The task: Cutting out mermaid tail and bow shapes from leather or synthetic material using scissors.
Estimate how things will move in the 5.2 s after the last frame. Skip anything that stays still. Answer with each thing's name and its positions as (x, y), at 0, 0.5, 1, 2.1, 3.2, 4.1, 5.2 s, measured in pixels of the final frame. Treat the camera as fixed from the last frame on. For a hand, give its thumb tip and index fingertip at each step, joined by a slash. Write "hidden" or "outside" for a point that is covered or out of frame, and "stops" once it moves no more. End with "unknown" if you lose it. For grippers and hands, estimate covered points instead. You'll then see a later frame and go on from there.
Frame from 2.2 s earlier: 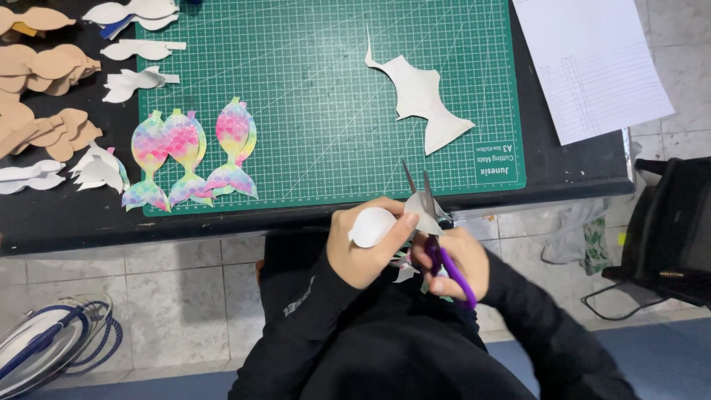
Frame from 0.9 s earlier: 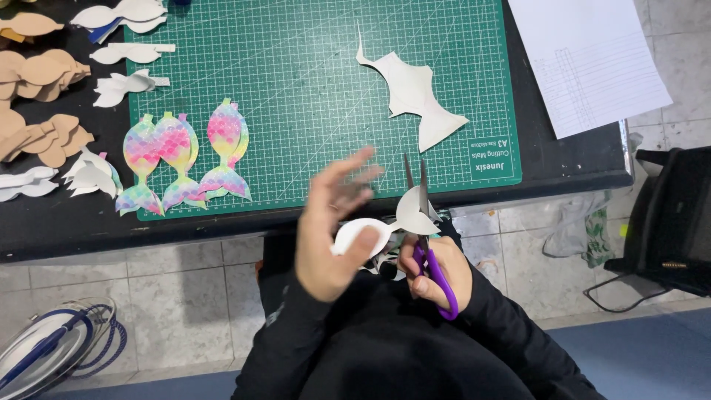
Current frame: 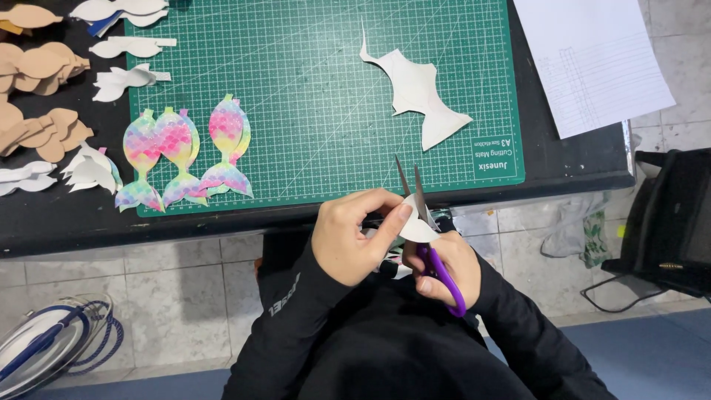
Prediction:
purple-handled scissors: (424, 238) (426, 234) (427, 240) (429, 248) (463, 272) (471, 237) (522, 209)
rainbow mermaid tail cutout with white back: (407, 226) (407, 227) (416, 235) (425, 244) (367, 265) (163, 39) (175, 44)
white leather piece with traced tail outline: (420, 92) (420, 92) (420, 92) (420, 92) (420, 92) (420, 92) (427, 126)
left hand: (407, 203)/(409, 215) (407, 208)/(407, 217) (416, 214)/(415, 223) (422, 217)/(425, 225) (378, 251)/(389, 256) (172, 31)/(172, 34) (418, 121)/(406, 103)
right hand: (415, 289)/(422, 275) (415, 291)/(431, 279) (415, 291)/(425, 280) (394, 276)/(408, 270) (397, 277)/(428, 284) (414, 256)/(441, 255) (452, 218)/(481, 223)

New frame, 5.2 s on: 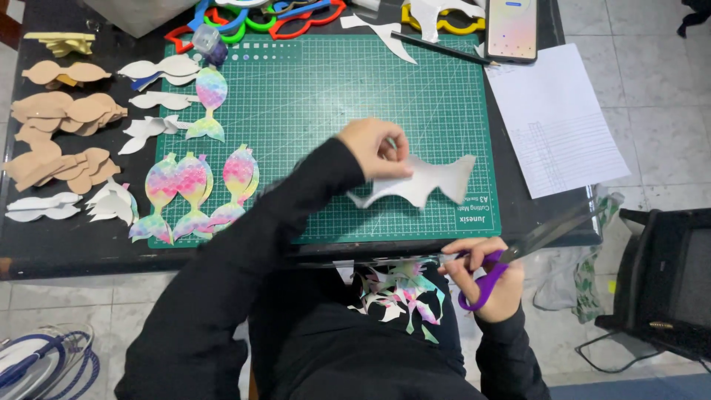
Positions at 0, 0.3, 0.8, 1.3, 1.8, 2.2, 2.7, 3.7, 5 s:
purple-handled scissors: (507, 257) (492, 226) (497, 217) (427, 314) (416, 283) (418, 282) (420, 281) (420, 279) (421, 274)
white leather piece with traced tail outline: (420, 180) (434, 206) (390, 207) (379, 196) (385, 202) (387, 201) (392, 204) (395, 203) (386, 219)
left hand: (414, 174)/(404, 159) (418, 207)/(408, 209) (397, 238)/(394, 244) (393, 235)/(394, 228) (396, 246)/(398, 250) (398, 247)/(398, 255) (403, 251)/(402, 259) (403, 251)/(401, 259) (413, 249)/(365, 274)
right hand: (443, 262)/(470, 268) (434, 239)/(456, 244) (427, 228)/(454, 234) (417, 352)/(421, 342) (397, 322)/(406, 311) (399, 320)/(409, 312) (400, 320)/(409, 308) (401, 317)/(414, 312) (399, 312)/(401, 309)

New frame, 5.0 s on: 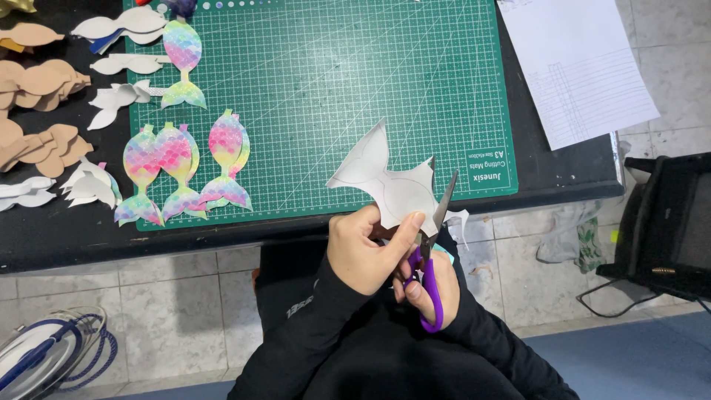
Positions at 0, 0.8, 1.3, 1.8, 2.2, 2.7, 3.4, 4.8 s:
white leather piece with traced tail outline: (391, 189) (397, 187) (396, 184) (397, 190) (396, 189) (403, 191) (405, 199) (410, 213)
left hand: (419, 218)/(368, 248) (418, 221)/(375, 250) (417, 219)/(373, 245) (419, 219)/(386, 248) (417, 221)/(393, 243) (417, 223)/(388, 248) (414, 220)/(400, 243) (416, 223)/(397, 248)
right hand: (407, 287)/(407, 281) (416, 285)/(416, 283) (414, 286)/(423, 286) (416, 286)/(422, 282) (416, 290)/(424, 287) (419, 289)/(426, 285) (418, 292)/(423, 287) (421, 298)/(426, 289)

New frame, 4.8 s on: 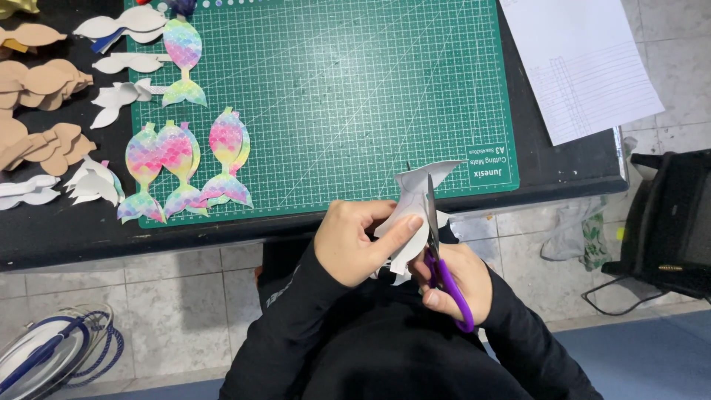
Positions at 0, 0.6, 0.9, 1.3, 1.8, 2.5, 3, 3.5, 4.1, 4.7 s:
white leather piece with traced tail outline: (412, 209) (410, 211) (409, 211) (413, 217) (414, 221) (415, 220) (420, 222) (423, 225) stops
left hand: (418, 218)/(399, 244) (418, 222)/(389, 251) (415, 213)/(394, 242) (419, 220)/(410, 242) (422, 224)/(411, 246) (423, 223)/(412, 246) (419, 211)/(410, 220) (421, 217)/(412, 230) (420, 216)/(415, 228) (425, 219)/(418, 232)
right hand: (423, 294)/(429, 285) (424, 298)/(441, 288) (425, 301)/(438, 288) (423, 304)/(436, 286) (424, 302)/(436, 279) (424, 300)/(442, 286) (423, 301)/(430, 285) (419, 291)/(396, 268) (406, 282)/(414, 274) (407, 283)/(411, 269)

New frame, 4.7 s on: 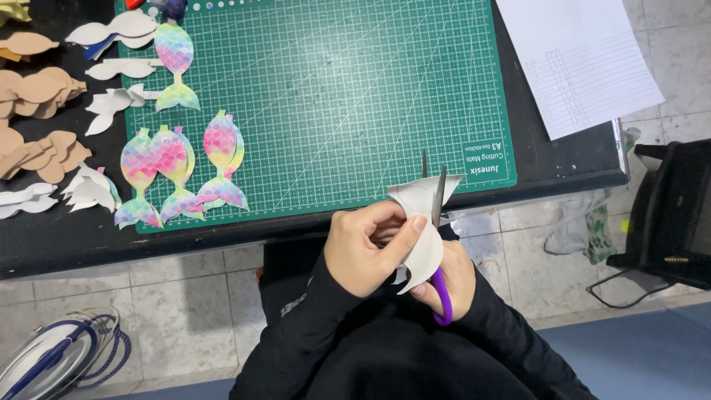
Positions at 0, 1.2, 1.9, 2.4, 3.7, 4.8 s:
white leather piece with traced tail outline: (423, 227) (438, 222) (439, 230) (438, 233) (430, 240) (431, 250)
left hand: (420, 219)/(413, 232) (433, 213)/(434, 223) (422, 207)/(418, 216) (424, 205)/(427, 219) (423, 201)/(427, 212) (422, 211)/(425, 226)
right hand: (403, 284)/(408, 268) (419, 284)/(406, 262) (416, 282)/(411, 272) (418, 283)/(409, 260) (414, 279)/(422, 284) (424, 290)/(440, 283)

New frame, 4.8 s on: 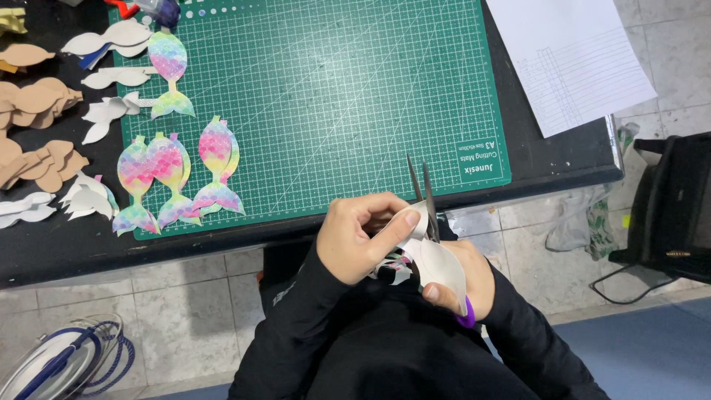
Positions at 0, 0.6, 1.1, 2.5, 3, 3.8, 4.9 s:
purple-handled scissors: (434, 237) (444, 245) (528, 229) (453, 242) (434, 253) (434, 254) (429, 243)
white leather piece with traced tail outline: (425, 250) (430, 262) (404, 246) (371, 196) (373, 196) (374, 202) (379, 209)
left hand: (415, 211)/(420, 227) (421, 225)/(421, 239) (418, 217)/(413, 215) (406, 216)/(386, 225) (400, 206)/(385, 223) (406, 210)/(388, 223) (412, 208)/(390, 235)
right hand: (421, 290)/(438, 283) (435, 304)/(447, 295) (505, 286)/(492, 274) (437, 298)/(440, 268) (425, 297)/(428, 267) (424, 303)/(440, 283) (413, 300)/(414, 276)

